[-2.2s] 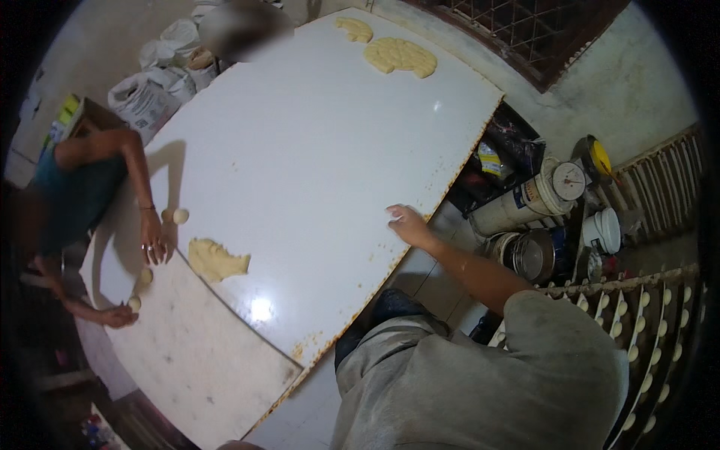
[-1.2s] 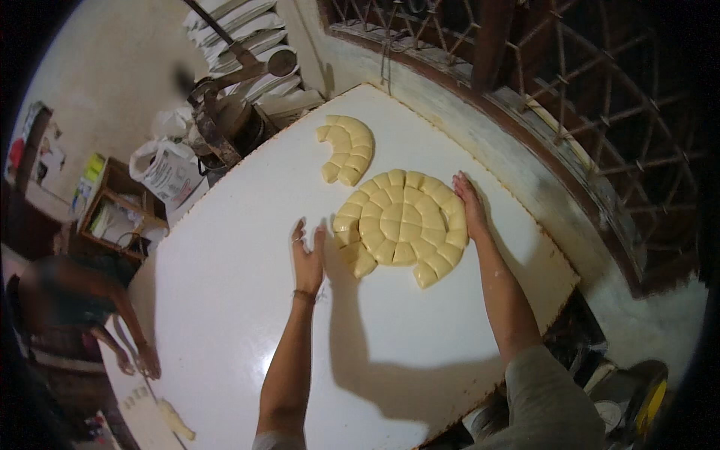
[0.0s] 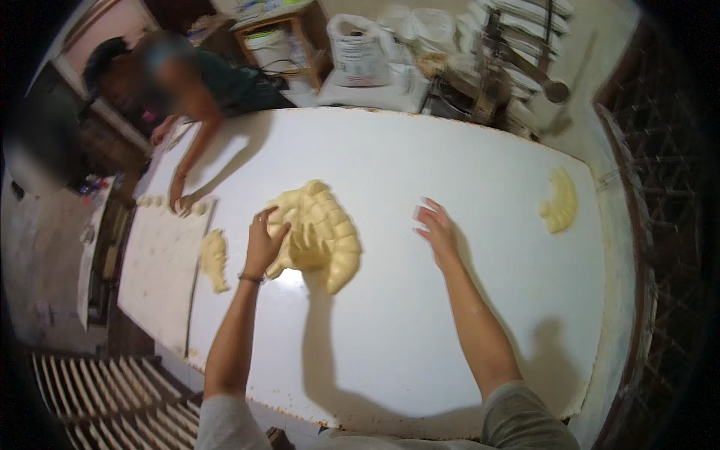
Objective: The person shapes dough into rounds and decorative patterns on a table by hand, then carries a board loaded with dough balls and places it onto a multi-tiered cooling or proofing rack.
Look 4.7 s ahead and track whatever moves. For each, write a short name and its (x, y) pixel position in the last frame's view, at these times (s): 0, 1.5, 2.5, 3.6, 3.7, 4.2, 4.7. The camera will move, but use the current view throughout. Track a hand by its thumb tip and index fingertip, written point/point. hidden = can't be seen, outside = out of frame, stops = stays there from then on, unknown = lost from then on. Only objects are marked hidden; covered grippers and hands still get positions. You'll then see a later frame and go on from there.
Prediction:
strip of segmented dough: (561, 201) (461, 252) (385, 241) stops
left hand: (292, 229)/(281, 210) (453, 298)/(442, 273) (279, 365)/(276, 354) (289, 352)/(291, 341) (282, 366)/(285, 360) (278, 351)/(280, 344) (277, 371)/(279, 365)
right hand: (426, 219)/(430, 205) (463, 197)/(443, 170) (362, 386)/(374, 377) (350, 373)/(360, 361) (346, 387)/(351, 376) (360, 375)/(368, 363) (344, 395)/(346, 383)

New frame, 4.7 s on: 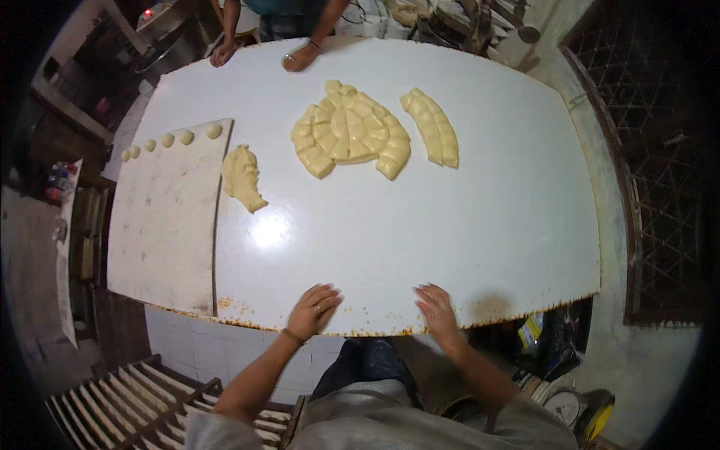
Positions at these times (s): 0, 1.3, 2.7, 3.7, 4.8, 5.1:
strip of segmented dough: (433, 127) (433, 127) (412, 133) (410, 121) stops
small dough ball: hidden (185, 296) (166, 308) stops
small dough ball: hidden (376, 295) (194, 308) stops
small dough ball: hidden hidden hidden (353, 262) (418, 285) (403, 298)
left hand: (337, 293)/(339, 285) (199, 296)/(187, 287) (584, 423)/(595, 419) outside (308, 281)/(303, 272) (323, 307)/(327, 293)
right hand: (415, 299)/(415, 283) (366, 304)/(371, 283) (404, 179)/(420, 176) (355, 263)/(365, 252) (404, 283)/(410, 274) (389, 300)/(388, 283)

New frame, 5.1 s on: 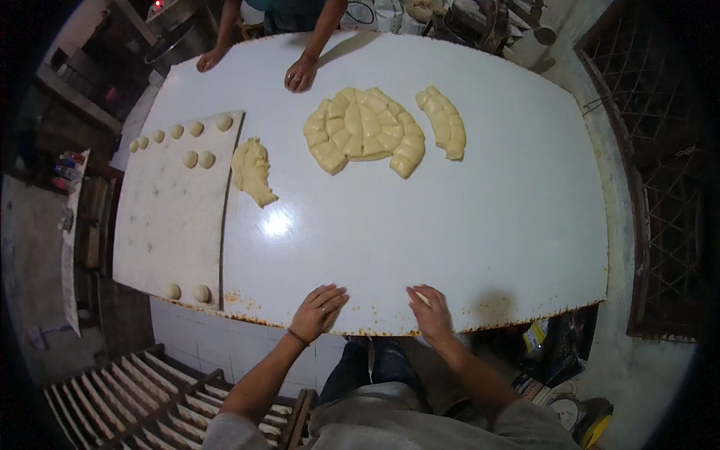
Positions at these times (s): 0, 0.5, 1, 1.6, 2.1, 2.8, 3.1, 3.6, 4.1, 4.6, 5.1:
strip of segmented dough: (443, 121) (443, 121) (443, 121) (443, 121) (443, 121) (443, 121) (443, 121) (443, 121) (412, 105) (425, 112) (425, 112)
small dough ball: hidden hidden hidden hidden hidden (254, 269) (136, 276) (136, 289) stops
small dough ball: (423, 298) hidden hidden hidden (441, 270) (458, 276) (246, 247) (152, 290) stops
left hand: (339, 300)/(344, 286) (332, 267)/(333, 257) (340, 286)/(339, 274) (341, 252)/(340, 242) (330, 276)/(328, 268) (266, 265)/(266, 258) (148, 273)/(135, 266) (186, 326)/(186, 325) (291, 360)/(292, 357) (398, 293)/(394, 293) (354, 271)/(350, 252)
right hand: (408, 300)/(409, 282) (424, 266)/(430, 252) (411, 288)/(415, 274) (419, 260)/(421, 247) (433, 269)/(434, 257) (452, 269)/(454, 263) (243, 263)/(249, 244) (194, 259)/(192, 235) (428, 130)/(441, 133) (406, 266)/(411, 264) (406, 257)/(402, 248)

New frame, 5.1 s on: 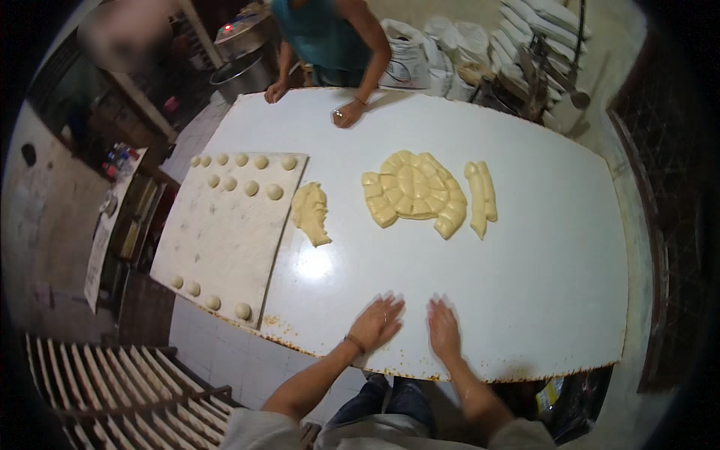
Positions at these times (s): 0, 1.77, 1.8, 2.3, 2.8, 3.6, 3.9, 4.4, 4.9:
strip of segmented dough: (481, 196) (481, 196) (481, 196) (481, 196) (481, 196) hidden hidden (456, 196) (454, 185)
small dough ball: hidden hidden hidden hidden (332, 320) (142, 274) stops
small dough ball: hidden (457, 344) (458, 344) (468, 338) (478, 333) (155, 272) (151, 279) stops
left hand: (385, 323)/(386, 306) (368, 337)/(368, 328) (366, 329)/(366, 321) (363, 301)/(362, 294) (339, 325)/(341, 316) (161, 302)/(155, 304) (252, 394)/(251, 395) (278, 386)/(281, 384) (358, 304)/(365, 301)
right hand: (434, 319)/(432, 311) (442, 345)/(445, 334) (446, 338)/(450, 326) (441, 320)/(443, 309) (465, 332)/(468, 326) (156, 281)/(154, 266) (177, 277)/(175, 261) (454, 225)/(467, 229) (410, 255)/(415, 251)

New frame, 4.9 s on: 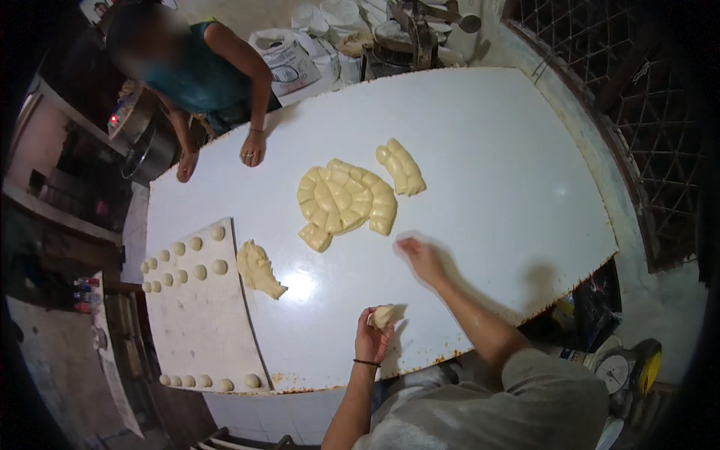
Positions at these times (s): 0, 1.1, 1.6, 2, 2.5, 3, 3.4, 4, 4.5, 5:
strip of segmented dough: (401, 168) (401, 168) (401, 168) (401, 168) (401, 168) (401, 168) (401, 168) (401, 168) (401, 168) (419, 177)
small dough ball: (382, 316) hidden hidden hidden hidden hidden (310, 352) (217, 349) stops
small dough ball: hidden hidden (457, 321) hidden hidden hidden (436, 318) (244, 347) stops
left hand: (364, 318)/(369, 312) (371, 338)/(371, 328) (355, 350)/(357, 342) (356, 334)/(354, 324) (367, 337)/(365, 330) (351, 333)/(346, 327) (311, 352)/(304, 343) (218, 354)/(206, 344) (341, 374)/(342, 368) (388, 349)/(387, 343)
right hand: (392, 252)/(394, 246) (418, 323)/(418, 308) (446, 325)/(446, 312) (441, 311)/(443, 296) (430, 325)/(430, 311) (438, 309)/(439, 296) (424, 327)/(426, 310) (265, 352)/(255, 332) (406, 206)/(420, 202) (418, 216)/(425, 214)

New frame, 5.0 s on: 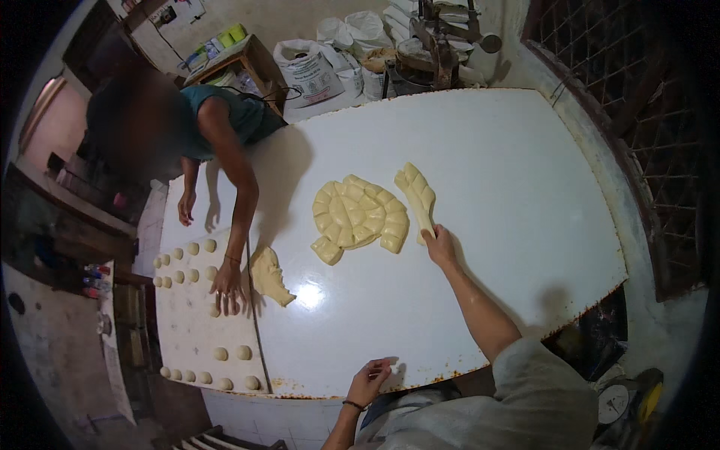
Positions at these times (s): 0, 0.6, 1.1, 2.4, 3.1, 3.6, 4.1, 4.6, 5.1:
strip of segmented dough: (417, 196) (423, 314) (435, 248) (431, 213) (436, 227) stops
small dough piece: hidden hidden (375, 367) (337, 364) (329, 378) (316, 358) hidden hidden hidden
small dough piece: hidden hidden hidden hidden (459, 302) (482, 323) (483, 314) (485, 306) (475, 319)
left hand: (383, 366)/(382, 361) (406, 338)/(405, 332) (376, 370)/(372, 363) (342, 364)/(335, 356) (332, 377)/(324, 369) (321, 354)/(319, 346) (337, 356)/(336, 349) (331, 342)/(328, 336) (338, 349)/(335, 345)
right hand: (416, 235)/(424, 232) (409, 348)/(406, 349) (425, 249)/(425, 253) (432, 213)/(441, 210) (453, 302)/(464, 296) (469, 323)/(474, 308) (456, 329)/(458, 315) (473, 307)/(475, 294) (470, 314)/(470, 303)

